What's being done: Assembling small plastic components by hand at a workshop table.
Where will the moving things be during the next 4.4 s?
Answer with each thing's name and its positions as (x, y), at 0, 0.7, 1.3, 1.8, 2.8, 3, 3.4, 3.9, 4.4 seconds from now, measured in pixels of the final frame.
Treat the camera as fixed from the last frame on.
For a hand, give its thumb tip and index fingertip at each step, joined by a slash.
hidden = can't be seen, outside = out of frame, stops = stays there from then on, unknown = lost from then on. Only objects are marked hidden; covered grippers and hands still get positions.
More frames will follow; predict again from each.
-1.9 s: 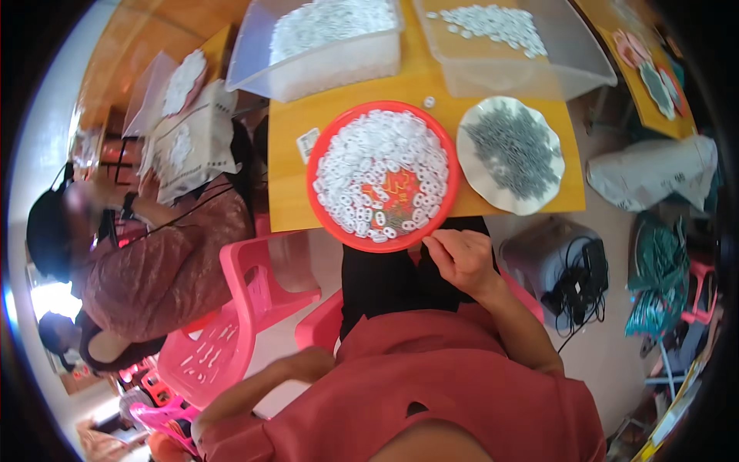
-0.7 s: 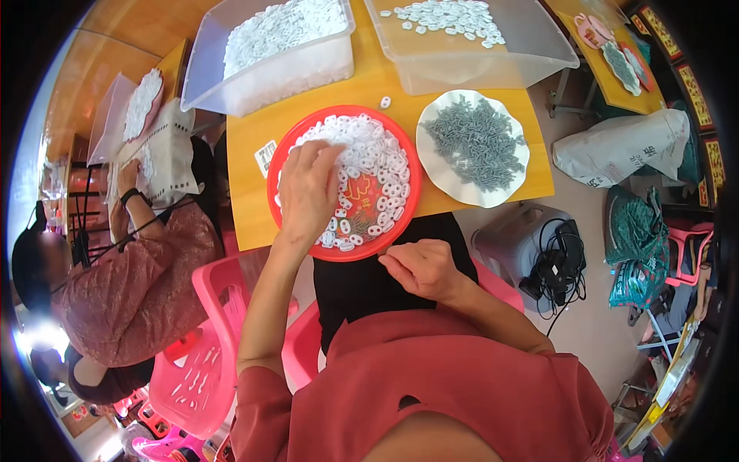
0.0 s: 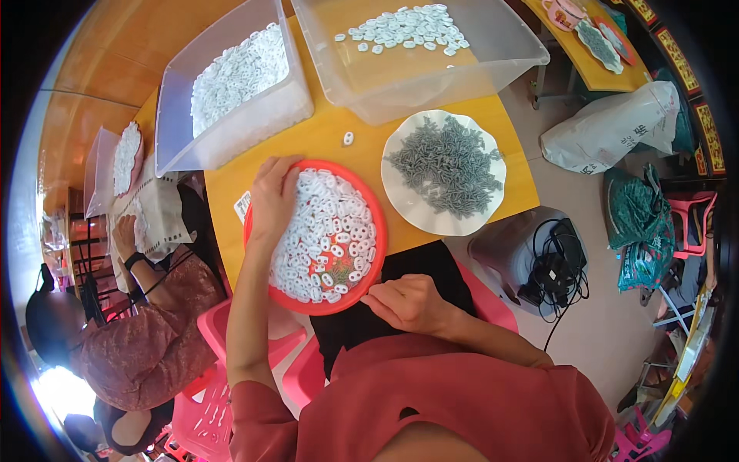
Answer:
left hand: (296, 180)/(300, 168) (262, 247)/(248, 231) (279, 249)/(275, 241) (314, 233)/(313, 225) (342, 267)/(337, 267) (333, 271)/(331, 269) (343, 274)/(338, 274) (358, 296)/(362, 297) (342, 271)/(340, 269)
right hand: (371, 309)/(387, 310) (367, 319)/(376, 316) (362, 319)/(372, 318) (362, 320)/(371, 317) (359, 322)/(375, 323) (366, 311)/(373, 309) (368, 305)/(376, 304) (368, 304)/(368, 294) (379, 297)/(375, 287)

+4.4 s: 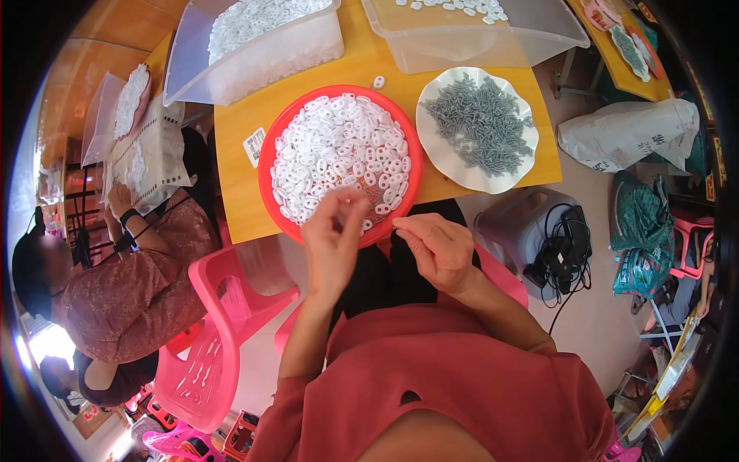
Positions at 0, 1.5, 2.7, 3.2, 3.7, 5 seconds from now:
left hand: (365, 213)/(362, 211) (395, 221)/(394, 221) (384, 218)/(383, 206) (386, 219)/(385, 211) (390, 223)/(389, 216) (397, 224)/(395, 218)
right hand: (404, 243)/(403, 230) (412, 220)/(405, 213) (411, 221)/(408, 211) stops

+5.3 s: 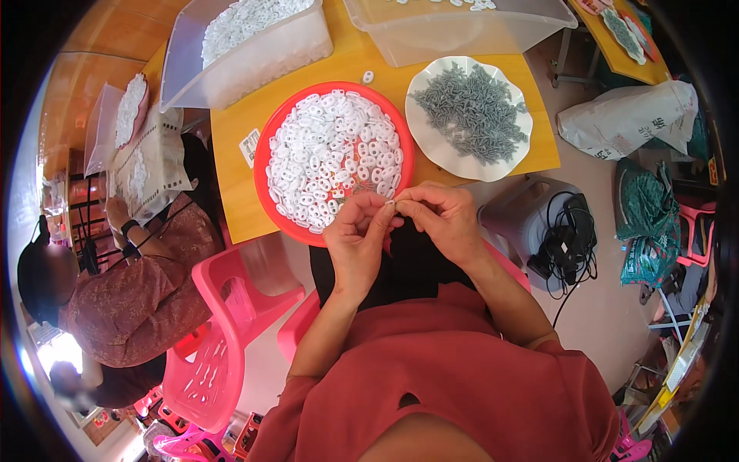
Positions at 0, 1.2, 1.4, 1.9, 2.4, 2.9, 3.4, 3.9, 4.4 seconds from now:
small white plastic piece: (390, 202) (394, 198) (396, 200) (389, 196) (392, 198) (395, 203) (344, 215) (327, 230) (317, 213)
left hand: (391, 217)/(389, 211) (394, 210)/(393, 206) (395, 212)/(393, 208) (387, 209)/(385, 202) (393, 213)/(389, 206) (396, 215)/(393, 209) (344, 228)/(344, 221) (323, 244)/(326, 237) (317, 227)/(316, 221)
right hand: (405, 215)/(400, 210) (411, 208)/(406, 204) (411, 209)/(406, 205) (408, 211)/(400, 204) (407, 210)/(400, 203) (407, 215)/(401, 208) (398, 218)/(393, 205) (366, 168)/(371, 165) (342, 205)/(337, 202)

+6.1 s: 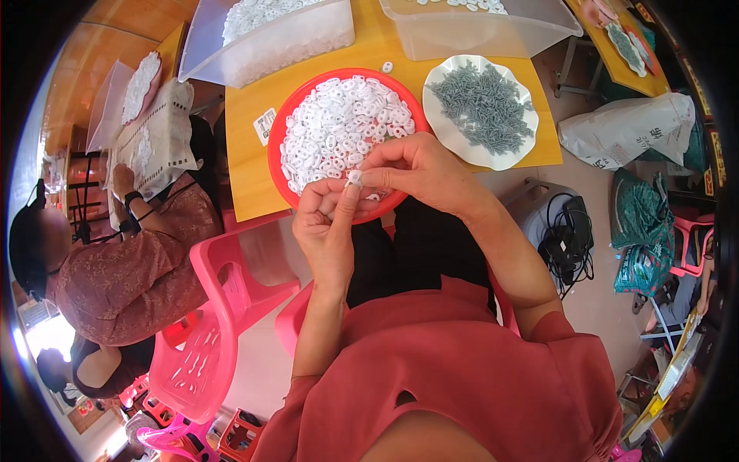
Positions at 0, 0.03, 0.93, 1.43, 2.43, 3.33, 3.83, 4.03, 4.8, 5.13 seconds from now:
small white plastic piece: (353, 181) (353, 181) (353, 181) (340, 179) (349, 199) (338, 189) (336, 186) (337, 185) (335, 186) (344, 169)
small white plastic piece: (356, 176) (356, 176) (353, 177) (340, 177) (349, 197) (338, 186) (336, 184) (337, 184) (335, 184) (344, 168)
left hand: (355, 197)/(350, 192) (355, 197)/(350, 192) (354, 195)/(354, 172) (333, 195)/(340, 170) (334, 210)/(360, 195) (335, 199)/(349, 178) (332, 200)/(350, 174) (332, 199)/(349, 173) (327, 199)/(344, 170) (296, 216)/(320, 173)
right hand: (371, 189)/(370, 188) (371, 190)/(370, 189) (366, 184)/(362, 194) (354, 202)/(364, 188) (358, 218)/(356, 200) (355, 192)/(356, 211) (352, 191)/(346, 207) (354, 190)/(345, 206) (353, 193)/(349, 211) (360, 183)/(361, 198)

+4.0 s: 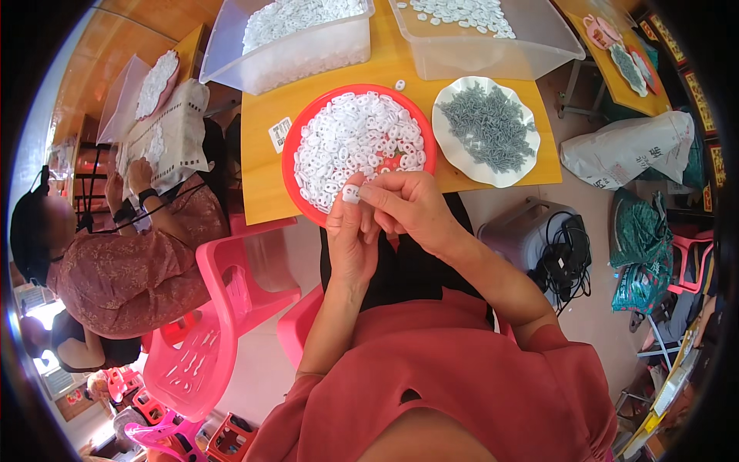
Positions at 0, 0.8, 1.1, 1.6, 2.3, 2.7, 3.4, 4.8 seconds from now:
small white plastic piece: (351, 194) (349, 195) (361, 180) hidden hidden hidden hidden hidden
small white plastic piece: (351, 193) (349, 194) (361, 178) hidden hidden hidden hidden hidden
left hand: (346, 207)/(362, 184) (340, 207)/(357, 181) (312, 220)/(334, 182) (351, 219)/(365, 201) (366, 220)/(379, 206) (343, 237)/(378, 222) (412, 460)/(525, 441) outside
right hand: (368, 199)/(358, 214) (367, 202)/(362, 218) (375, 193)/(374, 206) (571, 414)/(539, 391) (590, 420)/(560, 421) (617, 423)/(574, 459) (629, 458)/(576, 443) (379, 213)/(384, 210)

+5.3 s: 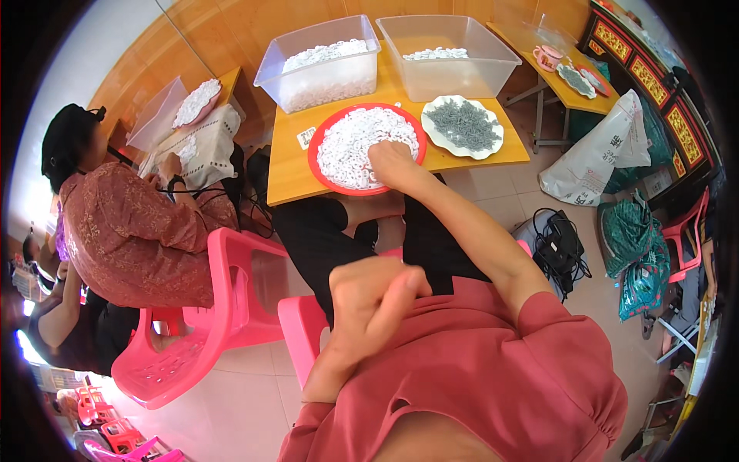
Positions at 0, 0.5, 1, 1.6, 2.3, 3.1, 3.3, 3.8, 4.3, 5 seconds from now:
left hand: (415, 280)/(422, 301) (379, 165)/(376, 161) (394, 149)/(396, 149) (400, 158)/(392, 151) (351, 215)/(353, 203) (358, 217)/(356, 208) stops
right hand: (380, 173)/(381, 171) (421, 148)/(425, 150) (433, 154)/(427, 149) (428, 159)/(422, 152) (378, 198)/(371, 193) (380, 206)/(371, 193) stops

